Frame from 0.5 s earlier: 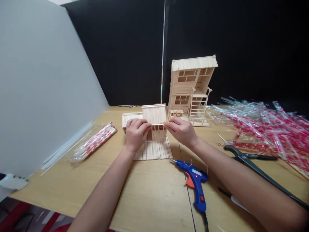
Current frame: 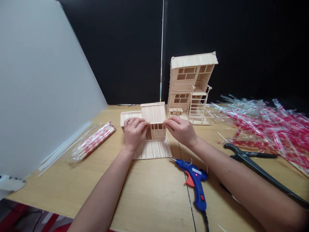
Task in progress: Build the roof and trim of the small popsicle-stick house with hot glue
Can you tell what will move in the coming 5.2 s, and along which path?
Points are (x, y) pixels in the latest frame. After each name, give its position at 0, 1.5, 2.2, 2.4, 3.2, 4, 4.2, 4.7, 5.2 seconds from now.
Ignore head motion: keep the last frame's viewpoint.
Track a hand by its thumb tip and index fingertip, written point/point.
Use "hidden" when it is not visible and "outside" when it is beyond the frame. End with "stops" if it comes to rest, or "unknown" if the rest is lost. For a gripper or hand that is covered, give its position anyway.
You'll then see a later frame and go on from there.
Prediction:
thin wooden stick: (156, 123) (154, 123) (155, 123) (155, 124) (155, 124) (190, 190) (191, 211) (202, 224) outside
white craft knife: (234, 197) (234, 197) (234, 197) (234, 197) (234, 197) (234, 197) (235, 195) (240, 191) outside
left hand: (148, 125)/(149, 125) (145, 125)/(145, 125) (146, 125)/(146, 125) (146, 125)/(146, 125) (147, 126)/(146, 126) (190, 192)/(190, 190) (192, 217)/(191, 215) (207, 229)/(206, 221) outside
right hand: (167, 123)/(165, 125) (164, 123)/(164, 126) (165, 122)/(165, 125) (164, 123)/(164, 125) (165, 122)/(166, 124) (196, 192)/(192, 189) (233, 200)/(228, 195) (250, 198)/(251, 198) outside

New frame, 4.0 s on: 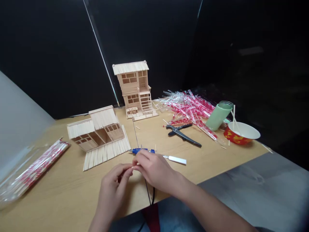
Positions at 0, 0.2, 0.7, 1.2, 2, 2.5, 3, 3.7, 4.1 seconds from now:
thin wooden stick: (132, 168) (136, 182) (139, 185) (138, 192) (139, 202) (139, 203) (138, 204) (134, 206) (129, 210)
white craft knife: (175, 159) (175, 158) (176, 155) (163, 184) (151, 196) (151, 199) (152, 200) (149, 201) (146, 203)
left hand: (133, 169)/(135, 168) (135, 185)/(137, 184) (139, 185)/(143, 182) (138, 195)/(139, 190) (139, 202)/(145, 202) (138, 204)/(144, 200) (139, 206)/(144, 202) (137, 209)/(141, 205) (130, 212)/(133, 208)
right hand: (134, 167)/(134, 166) (161, 162)/(158, 160) (177, 157)/(179, 156) (157, 194)/(162, 212) (146, 206)/(150, 224) (146, 210)/(149, 227) (147, 212)/(150, 229) (138, 217)/(142, 230) (135, 216)/(137, 228)

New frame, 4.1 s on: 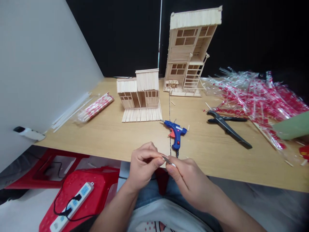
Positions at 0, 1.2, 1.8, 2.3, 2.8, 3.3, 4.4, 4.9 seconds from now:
thin wooden stick: (162, 158) (161, 163) (160, 159) (163, 163) (163, 164) (163, 163) (168, 161) (167, 163)
white craft knife: (170, 162) (169, 166) (168, 162) (171, 164) (174, 167) (171, 167) (184, 164) (182, 165)
left hand: (163, 160)/(166, 158) (162, 164)/(166, 160) (160, 160)/(163, 157) (164, 163)/(168, 159) (166, 166)/(170, 164) (164, 164)/(167, 162) (162, 161)/(165, 161) (160, 162)/(164, 162)
right hand: (166, 165)/(163, 173) (163, 169)/(164, 179) (163, 165)/(163, 169) (167, 167)/(167, 168) (167, 171)/(174, 181) (165, 170)/(164, 176) (179, 166)/(184, 175) (177, 166)/(182, 175)

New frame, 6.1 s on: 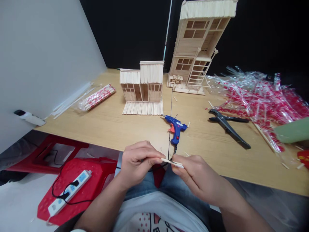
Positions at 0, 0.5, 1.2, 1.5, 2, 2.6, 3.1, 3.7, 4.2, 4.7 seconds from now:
thin wooden stick: (168, 162) (168, 157) (171, 156) (171, 151) (172, 154) (174, 155) (174, 153) (177, 153) (177, 148) (170, 145)
white craft knife: (178, 165) (177, 160) (175, 159) (176, 153) (176, 156) (172, 156) (172, 156) (171, 156) (171, 153) (178, 150)
left hand: (162, 160)/(166, 158) (160, 158)/(166, 155) (165, 157)/(169, 156) (160, 152)/(163, 148) (159, 154)/(163, 154) (159, 156)/(164, 156) (160, 156)/(165, 156) (163, 154)/(166, 156) (166, 151)/(165, 152) (161, 146)/(159, 149)
right hand: (172, 169)/(178, 178) (174, 161)/(176, 168) (169, 160)/(169, 170) (171, 156)/(176, 170) (171, 158)/(176, 172) (168, 158)/(177, 174) (168, 158)/(174, 172) (165, 156)/(167, 167) (166, 153)/(164, 164) (169, 149)/(170, 157)

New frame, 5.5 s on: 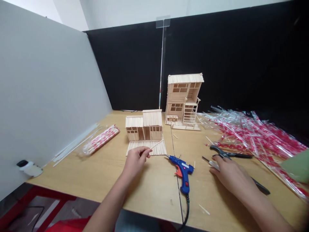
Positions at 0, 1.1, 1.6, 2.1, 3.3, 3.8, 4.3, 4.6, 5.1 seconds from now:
thin wooden stick: (154, 146) (152, 127) stops
left hand: (151, 149)/(152, 154) (142, 128)/(142, 128) (145, 127)/(145, 125) stops
right hand: (214, 166)/(215, 162) (161, 128)/(161, 130) (161, 127)/(162, 129) (161, 127)/(163, 129) (162, 125)/(162, 128) (162, 126)/(163, 127) (161, 125)/(161, 127) stops

